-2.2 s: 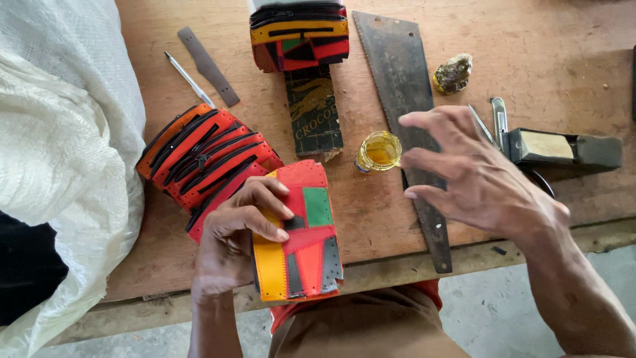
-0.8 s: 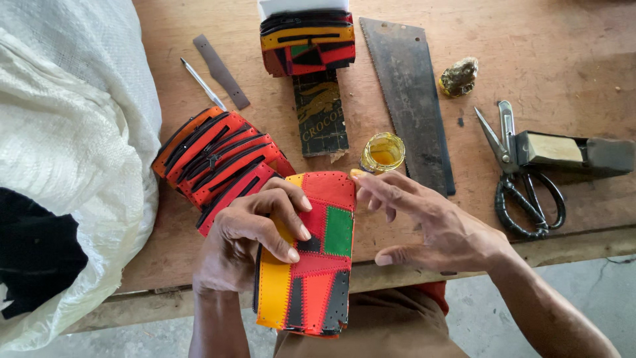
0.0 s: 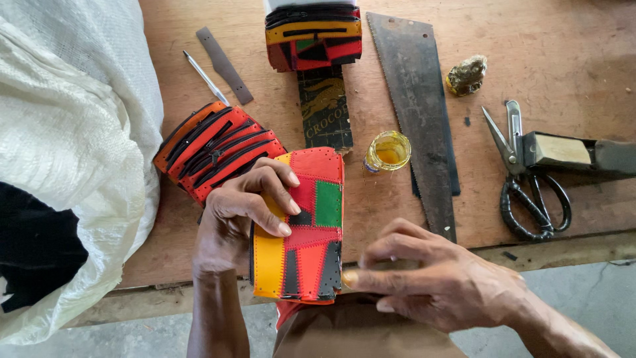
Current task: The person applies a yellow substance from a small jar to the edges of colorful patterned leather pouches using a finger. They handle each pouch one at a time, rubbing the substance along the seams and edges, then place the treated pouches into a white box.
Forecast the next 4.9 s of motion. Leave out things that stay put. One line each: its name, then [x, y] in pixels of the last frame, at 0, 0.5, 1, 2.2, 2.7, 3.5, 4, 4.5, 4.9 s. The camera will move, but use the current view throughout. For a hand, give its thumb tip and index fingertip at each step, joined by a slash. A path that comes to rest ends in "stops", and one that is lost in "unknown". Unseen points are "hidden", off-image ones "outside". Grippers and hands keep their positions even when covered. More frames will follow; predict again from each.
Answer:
patchwork leather pouch with yellow zipper band: [300, 226] [297, 214] [299, 206] [289, 184] [312, 186] [314, 183] [314, 182] [321, 177] [324, 183]
left hand: [284, 250]/[284, 236] [288, 237]/[281, 224] [286, 231]/[283, 219] [292, 192]/[290, 172] [320, 191]/[320, 172] [324, 187]/[324, 171] [322, 184]/[324, 170] [328, 182]/[334, 168] [332, 188]/[333, 168]
right hand: [379, 302]/[346, 267] [380, 268]/[350, 247] [366, 261]/[345, 232] [419, 190]/[411, 156] [405, 250]/[399, 172] [389, 215]/[365, 188] [384, 218]/[362, 202] [389, 219]/[362, 198] [390, 215]/[379, 180]

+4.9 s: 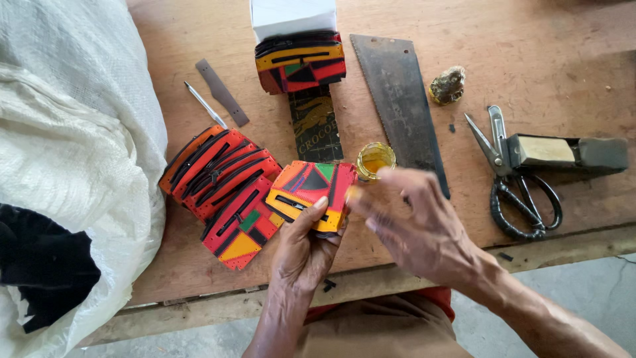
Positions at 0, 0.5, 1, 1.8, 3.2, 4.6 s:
patchwork leather pouch with yellow zipper band: [311, 196] [301, 195] [298, 193] [289, 185] [278, 211] [263, 226]
left hand: [318, 200]/[319, 182] [318, 204]/[311, 188] [316, 207]/[309, 191] [312, 197]/[308, 188] [264, 206]/[285, 195] [266, 184]/[268, 200]
right hand: [373, 223]/[355, 190] [387, 218]/[371, 183] [402, 203]/[370, 188] [398, 218]/[355, 209] [387, 187]/[395, 166] [358, 283]/[338, 230]

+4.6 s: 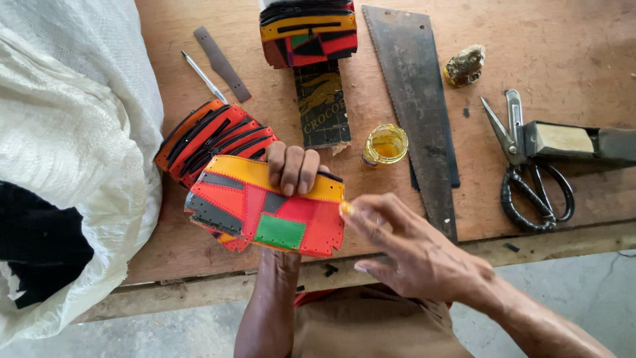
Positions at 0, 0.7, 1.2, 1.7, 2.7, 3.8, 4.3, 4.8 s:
patchwork leather pouch with yellow zipper band: [266, 207] [263, 198] [256, 192] [291, 184] [310, 171] [311, 182] [322, 187] [314, 127]
left hand: [270, 162]/[273, 180] [262, 155]/[268, 175] [249, 151]/[258, 169] [266, 199]/[282, 182] [317, 184]/[313, 163] [313, 190]/[303, 175] [312, 196]/[314, 173] [287, 128]/[284, 108]
right hand: [363, 269]/[344, 214] [365, 237]/[351, 196] [363, 247]/[332, 223] [359, 231]/[363, 165] [370, 291]/[367, 166] [387, 194]/[389, 143] [388, 264]/[359, 160] [365, 243]/[360, 206]

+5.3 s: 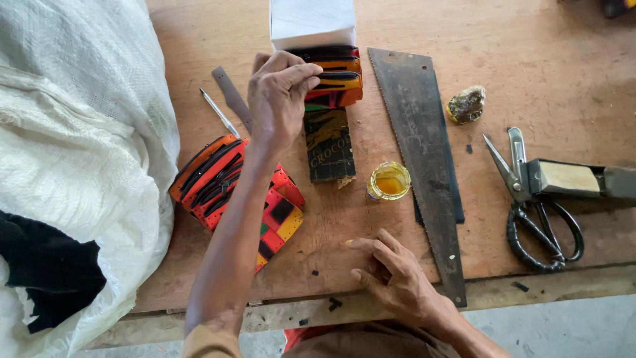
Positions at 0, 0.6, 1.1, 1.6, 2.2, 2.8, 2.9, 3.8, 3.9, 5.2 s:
patchwork leather pouch with yellow zipper band: [330, 89] [333, 89] [316, 94] stops
patchwork leather pouch with pink-red zipper band: [276, 227] [276, 227] [276, 227] [265, 227] [310, 265] [306, 238] [300, 242] [307, 244] [321, 240] [343, 238]
left hand: [318, 75]/[320, 66] [326, 78]/[327, 69] [256, 53]/[263, 40] [284, 234]/[253, 193] [311, 237]/[289, 224] [327, 269]/[289, 201] [313, 268]/[293, 207] [321, 245]/[314, 208] [330, 241]/[326, 204] [337, 244]/[337, 196]
right hand: [356, 274]/[351, 244] [355, 274]/[350, 249] [355, 272]/[350, 247] [352, 273]/[347, 242] [354, 276]/[374, 205] [371, 259]/[374, 196] [394, 233]/[395, 194] [407, 222]/[404, 189] [414, 210]/[422, 176] [367, 276]/[343, 246]

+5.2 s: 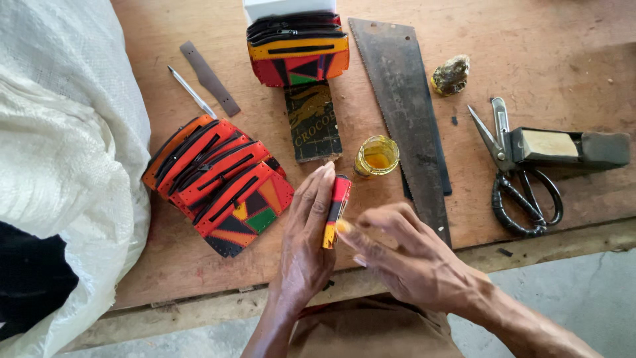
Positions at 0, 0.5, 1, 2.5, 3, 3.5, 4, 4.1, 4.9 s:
patchwork leather pouch with pink-red zipper band: [336, 211] [331, 207] [328, 208] [336, 205] [333, 202] [316, 203] [304, 201] [303, 200] [294, 197]
right hand: [360, 249]/[337, 219] [386, 255]/[343, 232] [401, 196]/[394, 154] [371, 254]/[361, 195] [387, 261]/[343, 253] [377, 232]/[367, 187] [384, 229]/[368, 193] [381, 241]/[361, 213] [395, 234]/[364, 201]

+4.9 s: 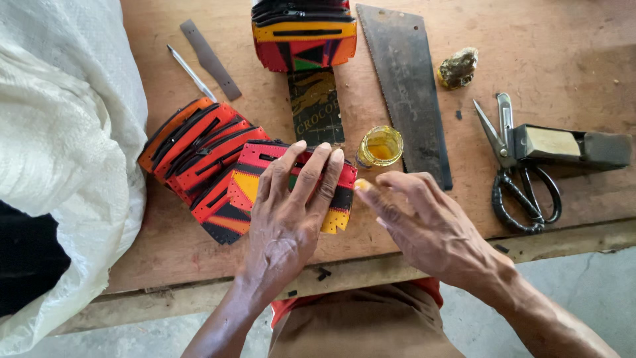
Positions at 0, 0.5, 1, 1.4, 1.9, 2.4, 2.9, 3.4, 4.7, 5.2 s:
patchwork leather pouch with pink-red zipper band: [295, 186] [295, 184] [324, 204] [324, 205] [319, 235] [307, 245] [295, 239] [301, 238] [297, 227] [297, 225]
left hand: [319, 201]/[337, 151] [318, 200]/[334, 150] [318, 214]/[331, 163] [335, 210]/[342, 187] [337, 224]/[331, 201] [331, 229]/[327, 211] [332, 229]/[328, 212] [341, 233]/[339, 213] [338, 218]/[335, 201] [336, 213]/[334, 197]
right hand: [395, 228]/[366, 193] [378, 240]/[350, 210] [384, 230]/[391, 169] [372, 248]/[368, 185] [391, 229]/[394, 176] [405, 183]/[385, 152] [421, 165]/[446, 130] [379, 263]/[353, 201] [402, 235]/[365, 210] [398, 230]/[357, 209]

